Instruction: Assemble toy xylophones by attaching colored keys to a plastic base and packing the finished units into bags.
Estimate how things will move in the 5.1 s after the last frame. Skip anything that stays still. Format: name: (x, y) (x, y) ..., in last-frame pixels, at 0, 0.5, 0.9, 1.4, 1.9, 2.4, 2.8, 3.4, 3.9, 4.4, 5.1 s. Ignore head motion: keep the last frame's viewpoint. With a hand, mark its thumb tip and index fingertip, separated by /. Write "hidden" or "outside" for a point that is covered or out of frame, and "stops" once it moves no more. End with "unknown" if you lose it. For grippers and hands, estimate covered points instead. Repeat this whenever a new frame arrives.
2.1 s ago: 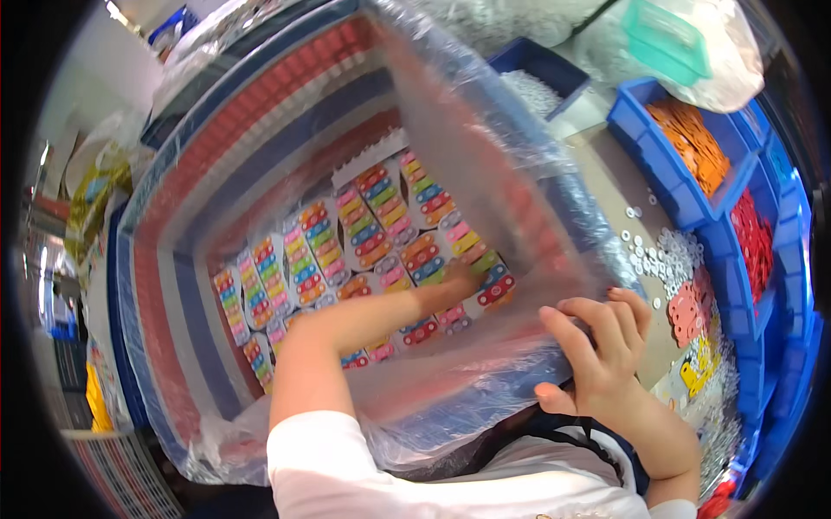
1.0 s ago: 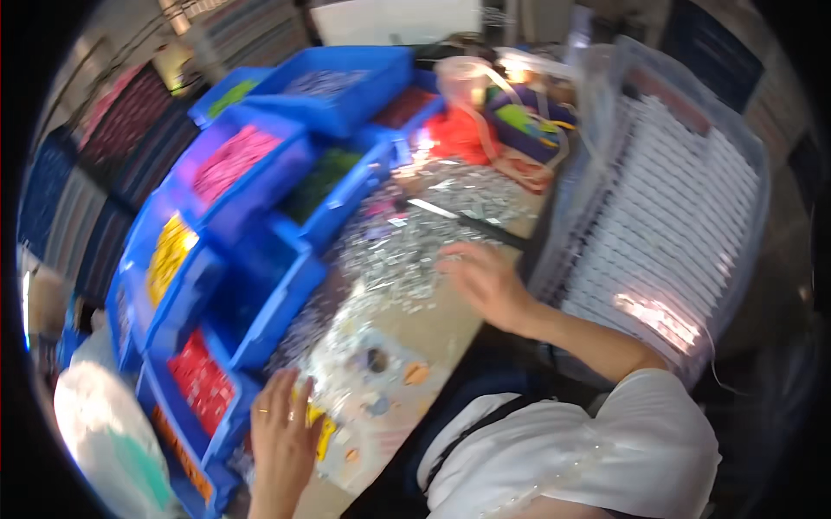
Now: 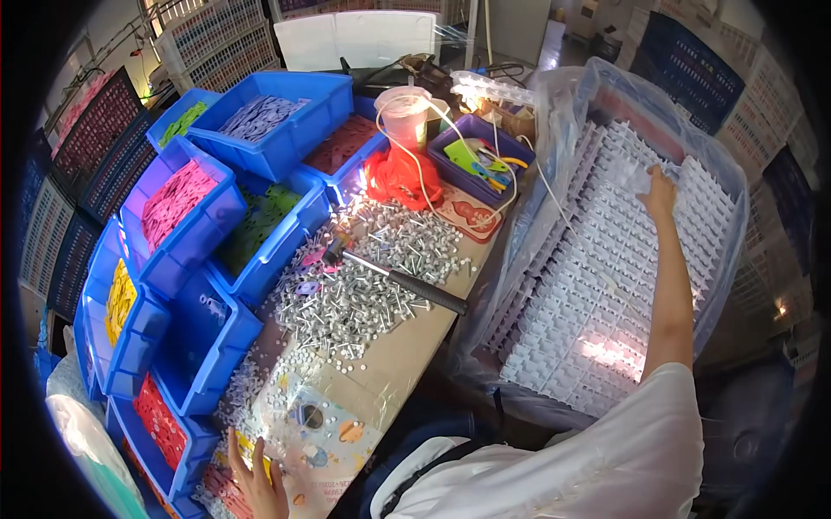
white plastic xylophone base: (653, 186) (667, 167) (389, 404) (301, 449) (291, 388) (322, 457) (321, 456) (321, 456) (318, 456) (316, 459) (306, 452)
left hand: (273, 463)/(258, 440) (278, 466)/(264, 446) (382, 488)/(303, 443) (291, 476)/(262, 464) (381, 466)/(323, 452) (374, 486)/(342, 457) (288, 398)/(282, 380) (287, 402)/(281, 393) (316, 491)/(303, 482) (321, 492)/(306, 484) (287, 388)/(282, 382)
right hand: (640, 197)/(648, 173) (657, 179)/(670, 170) (428, 401)/(409, 375) (376, 426)/(346, 411) (356, 470)/(334, 405) (338, 429)/(316, 415) (324, 339)/(319, 335) (323, 333)/(314, 322) (333, 459)/(316, 459) (335, 477)/(315, 477) (314, 323)/(320, 318)

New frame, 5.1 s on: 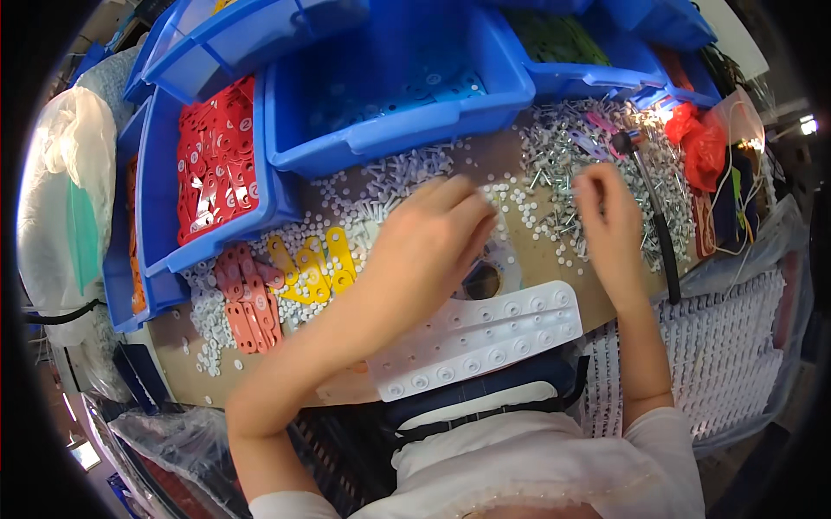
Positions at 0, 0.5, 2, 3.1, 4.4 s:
left hand: (487, 228)/(487, 215) (450, 252)/(453, 247) (510, 179)/(501, 174) (477, 369)/(501, 331) (473, 213)/(478, 203)
right hand: (571, 184)/(575, 184) (531, 305)/(526, 298) (575, 220)/(576, 203) (527, 327)/(529, 323) (583, 254)/(582, 223)

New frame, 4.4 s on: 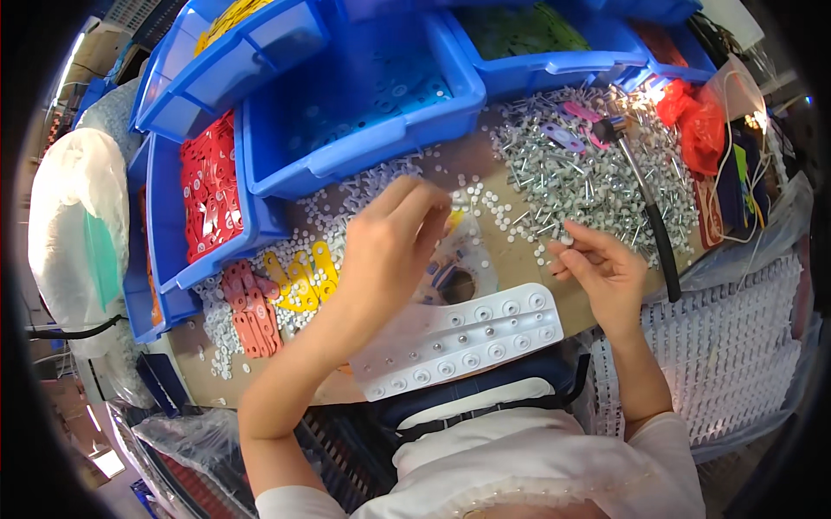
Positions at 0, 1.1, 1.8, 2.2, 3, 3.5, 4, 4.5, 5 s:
left hand: (443, 221)/(446, 210) (434, 344)/(444, 309) (350, 339)/(337, 316) (331, 339)/(318, 321) (294, 323)/(280, 305) (263, 371)/(264, 364) (240, 399)/(233, 392) (352, 352)/(341, 340) (365, 378)/(360, 357)
right hand: (565, 253)/(561, 222) (554, 339)/(545, 321) (411, 248)/(384, 227) (386, 243)/(372, 233) (380, 252)/(367, 243) (269, 371)/(256, 370) (332, 331)/(317, 329) (388, 337)/(384, 329) (395, 359)/(377, 345)

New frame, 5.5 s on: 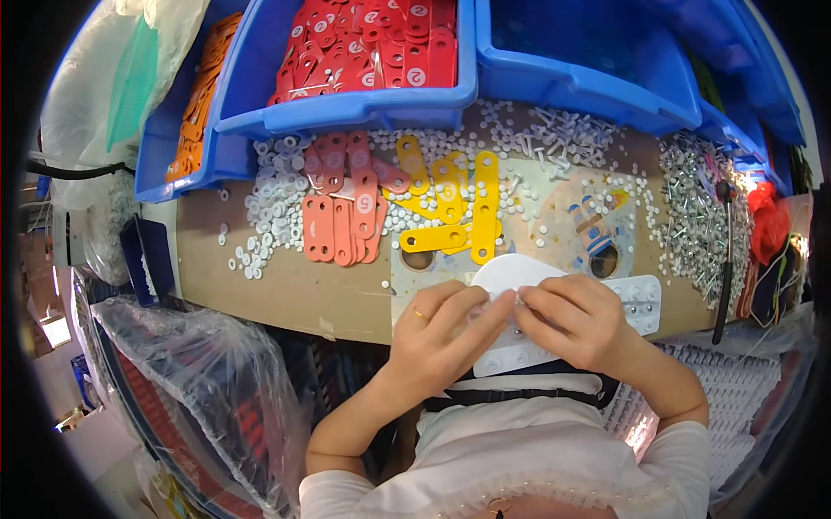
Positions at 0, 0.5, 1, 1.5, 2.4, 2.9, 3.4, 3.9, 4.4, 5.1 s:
left hand: (488, 326)/(506, 301) (479, 335)/(504, 295) (492, 313)/(508, 289) (482, 325)/(507, 300) (300, 188)/(297, 179) (303, 267)/(299, 261) (386, 287)/(383, 274) (518, 315)/(545, 294) (528, 296)/(542, 280) (508, 324)/(534, 302)
right hand: (538, 325)/(525, 309) (528, 310)/(530, 293) (526, 311)/(524, 295) (535, 317)/(535, 305) (415, 240)/(403, 223) (309, 194)/(308, 185) (588, 260)/(586, 246) (568, 297)/(572, 282) (562, 296)/(566, 279) (552, 309)/(553, 287)

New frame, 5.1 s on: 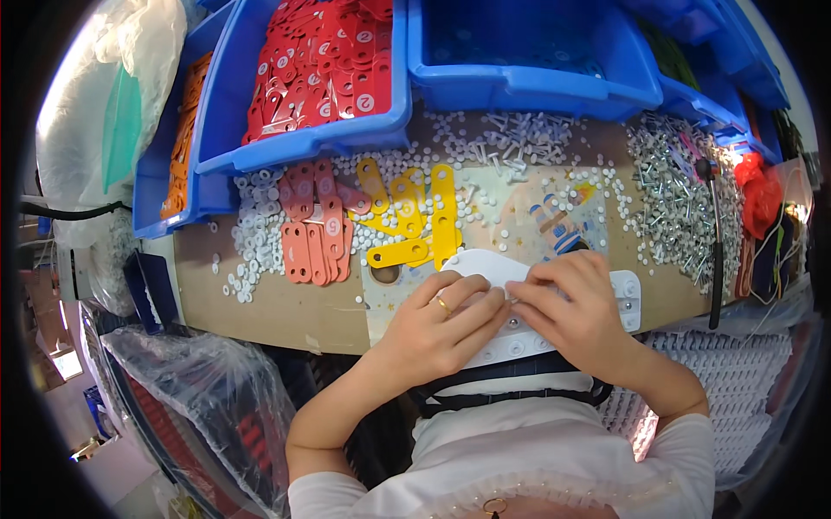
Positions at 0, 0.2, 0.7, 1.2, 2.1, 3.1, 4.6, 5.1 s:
left hand: (483, 329)/(505, 306) (489, 328)/(502, 304) (282, 211)/(276, 206) (303, 295)/(296, 291) (454, 381)/(463, 354) (470, 359)/(469, 346) (501, 353)/(511, 340) (491, 365)/(512, 349)
right hand: (527, 312)/(523, 290) (532, 302)/(528, 287) (412, 273)/(392, 256) (300, 195)/(291, 189) (500, 355)/(494, 349) (507, 361)/(494, 356) (552, 343)/(553, 335) (543, 355)/(538, 342)

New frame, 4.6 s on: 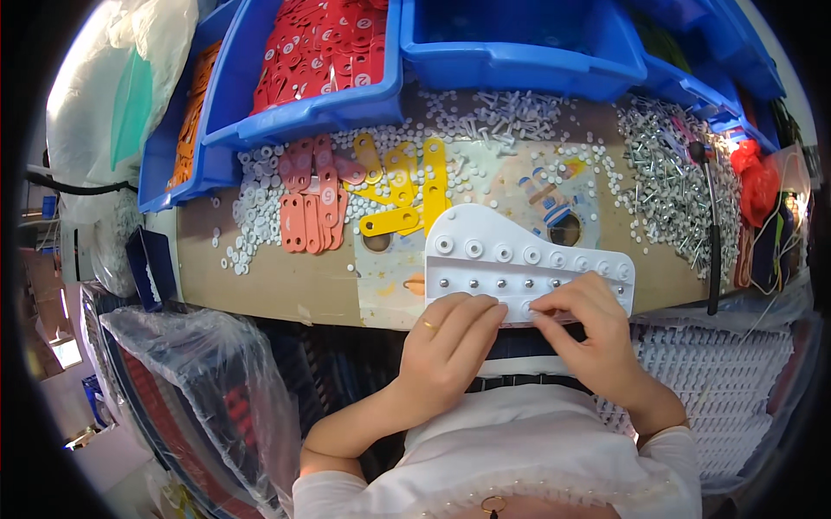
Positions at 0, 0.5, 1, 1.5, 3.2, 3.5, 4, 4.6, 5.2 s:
left hand: (490, 325)/(500, 309) (481, 340)/(502, 323) (495, 329)/(507, 305) (260, 203)/(251, 189) (527, 287)/(557, 259) (523, 300)/(546, 263) (267, 179)/(263, 169) (488, 364)/(496, 348) (546, 315)/(558, 299)
right hand: (543, 317)/(544, 308) (535, 331)/(529, 316) (537, 320)/(541, 304) (546, 322)/(545, 300) (585, 266)/(590, 253) (575, 268)/(576, 254) (498, 282)/(490, 267) (509, 362)/(513, 346) (590, 300)/(596, 294)

